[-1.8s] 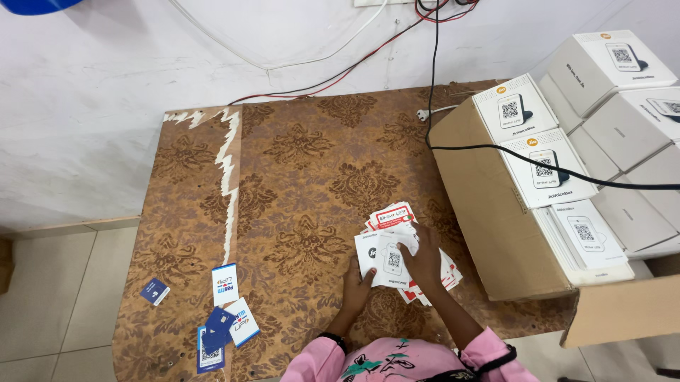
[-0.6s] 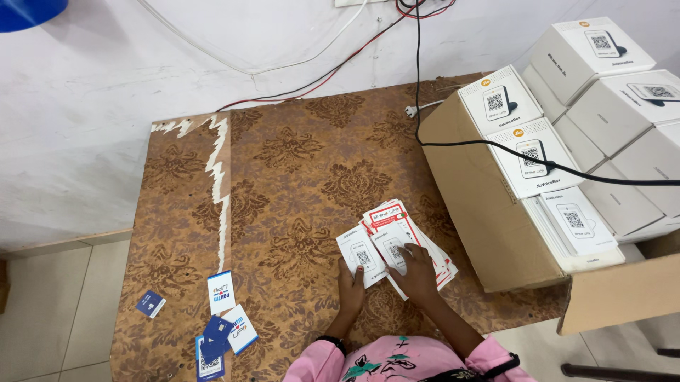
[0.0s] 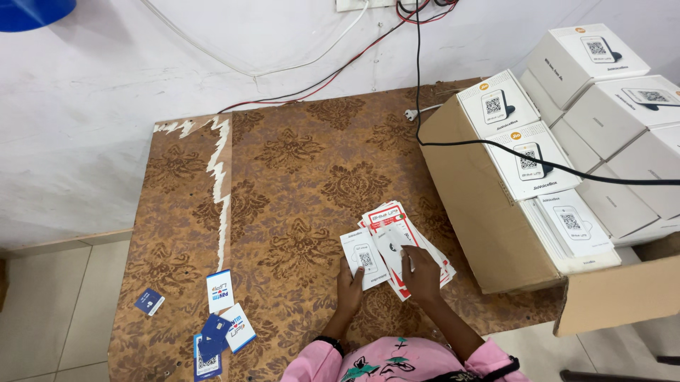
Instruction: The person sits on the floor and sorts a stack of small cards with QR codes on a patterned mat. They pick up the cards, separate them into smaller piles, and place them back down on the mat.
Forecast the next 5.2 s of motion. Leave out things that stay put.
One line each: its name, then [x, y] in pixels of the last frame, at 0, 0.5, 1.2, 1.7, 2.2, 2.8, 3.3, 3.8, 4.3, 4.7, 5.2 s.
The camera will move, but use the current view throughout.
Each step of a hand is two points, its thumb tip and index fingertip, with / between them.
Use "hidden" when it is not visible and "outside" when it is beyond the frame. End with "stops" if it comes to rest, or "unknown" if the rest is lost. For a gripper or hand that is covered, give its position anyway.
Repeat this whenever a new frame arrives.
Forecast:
white card with Jio logo: [392, 245] [392, 245] [396, 244] [398, 245] [381, 253] [366, 262] stops
right hand: [404, 254]/[404, 247] [383, 270]/[381, 260] [399, 263]/[403, 251] [405, 253]/[418, 242] [394, 256]/[399, 253] [397, 260]/[415, 241] [410, 253]/[423, 245] [423, 244]/[429, 243] [392, 259]/[394, 257] [397, 265]/[416, 244] [411, 257]/[421, 244]

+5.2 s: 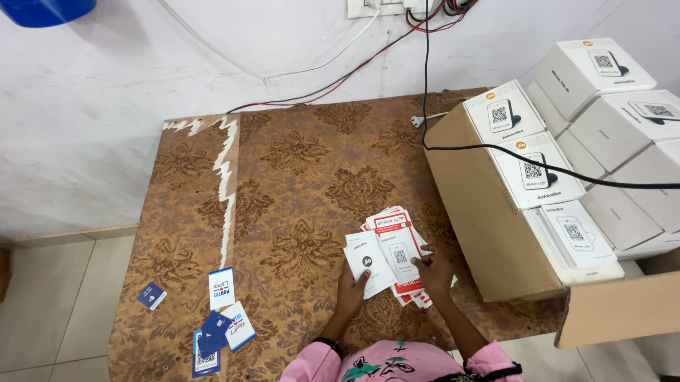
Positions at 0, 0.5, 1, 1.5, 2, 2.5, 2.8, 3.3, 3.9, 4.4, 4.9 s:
stack of white Jio cards: [370, 264] [371, 263] [400, 249] [406, 253] [408, 253] [539, 224] [581, 230] stops
left hand: [368, 270]/[358, 254] [372, 271]/[362, 255] [391, 260]/[387, 243] [398, 256]/[394, 234] [401, 263]/[394, 243] [535, 243]/[519, 205] [582, 249]/[543, 207] [577, 272]/[543, 220] [580, 275]/[554, 230] [501, 288]/[502, 259] [402, 266]/[393, 248]
right hand: [413, 262]/[423, 250] [395, 268]/[397, 259] [409, 253]/[410, 246] [413, 256]/[415, 252] [422, 264]/[424, 257] [566, 242]/[575, 221] [616, 244]/[621, 230] [596, 266]/[599, 239] [601, 268]/[611, 239] [542, 276]/[546, 258] [451, 277]/[452, 264]

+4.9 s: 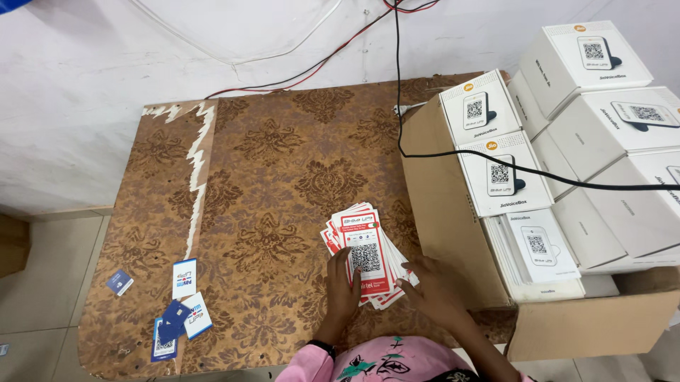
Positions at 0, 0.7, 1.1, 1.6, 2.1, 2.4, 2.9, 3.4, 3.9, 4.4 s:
first stack of red Airtel QR cards: [364, 255] [359, 256] [359, 255] [350, 261] [349, 260] [352, 262] [356, 264] [374, 258] [374, 250] [363, 246]
left hand: [356, 268]/[347, 249] [337, 267]/[332, 252] [342, 267]/[335, 250] [342, 269]/[326, 248] [336, 266]/[326, 250] [342, 267]/[328, 248] [349, 274]/[340, 256] [356, 266]/[355, 254] [357, 255]/[343, 238] [353, 262]/[350, 254]
right hand: [401, 283]/[407, 269] [359, 288]/[376, 252] [359, 289]/[376, 254] [357, 294]/[362, 260] [363, 290]/[376, 256] [363, 298]/[369, 263] [370, 290]/[379, 260] [389, 263]/[387, 249] [387, 251]/[384, 242] [378, 261]/[382, 248]

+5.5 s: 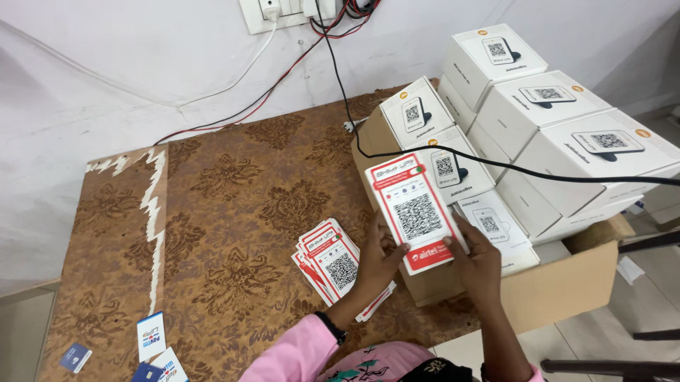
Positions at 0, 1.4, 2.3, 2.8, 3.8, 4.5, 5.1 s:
first stack of red Airtel QR cards: [415, 214] [489, 209] [496, 210] stops
second stack of red Airtel QR cards: [339, 267] [339, 267] [342, 270] [337, 280] [325, 279] [322, 276] [328, 291]
left hand: [409, 245]/[382, 206] [451, 279]/[440, 233] [324, 285]/[314, 269] [327, 285]/[307, 272] [305, 284]/[303, 278] [301, 284]/[300, 281] [315, 284]/[304, 273]
right hand: [446, 238]/[454, 215] [480, 240]/[501, 222] [346, 296]/[360, 253] [346, 303]/[350, 265] [351, 296]/[357, 265] [369, 276]/[370, 278] [356, 285]/[356, 281]

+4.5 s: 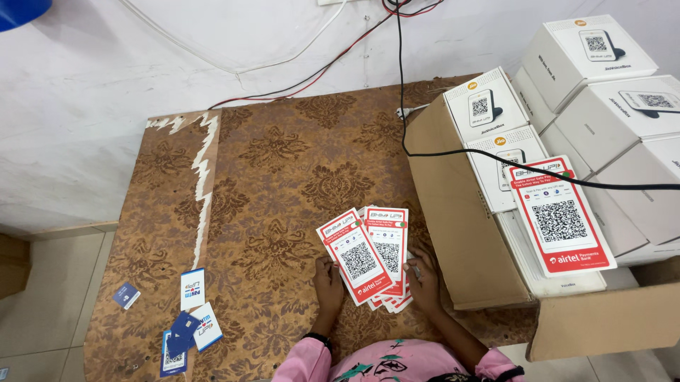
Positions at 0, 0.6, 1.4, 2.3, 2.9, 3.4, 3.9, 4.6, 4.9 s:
second stack of red Airtel QR cards: [357, 258] [362, 274] [351, 270] [339, 279] [339, 281] [341, 282] [346, 278] stops
left hand: [335, 262]/[334, 259] [349, 265]/[339, 252] [336, 262]/[334, 260] [324, 274]/[317, 263] [324, 275]/[318, 264] [325, 276]/[319, 263] [339, 281]/[318, 263] [332, 279]/[319, 262] [331, 278]/[319, 261]
right hand: [404, 266]/[405, 267] [390, 272]/[391, 269] [386, 273]/[405, 252] [397, 261]/[406, 259] [395, 272]/[410, 267] [414, 266]/[415, 265] [378, 288]/[379, 281] [403, 263]/[409, 264] [407, 263]/[411, 264]

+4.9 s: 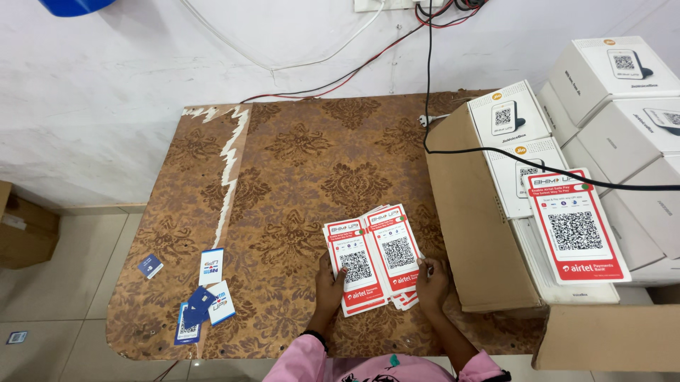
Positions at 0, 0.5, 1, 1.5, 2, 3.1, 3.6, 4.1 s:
right hand: [420, 261]/[423, 263] [406, 264]/[424, 262] [428, 263]/[430, 254] [418, 263]/[418, 254] [390, 278]/[388, 270] [414, 266]/[415, 253] [390, 279]/[394, 259] [400, 264]/[420, 238]

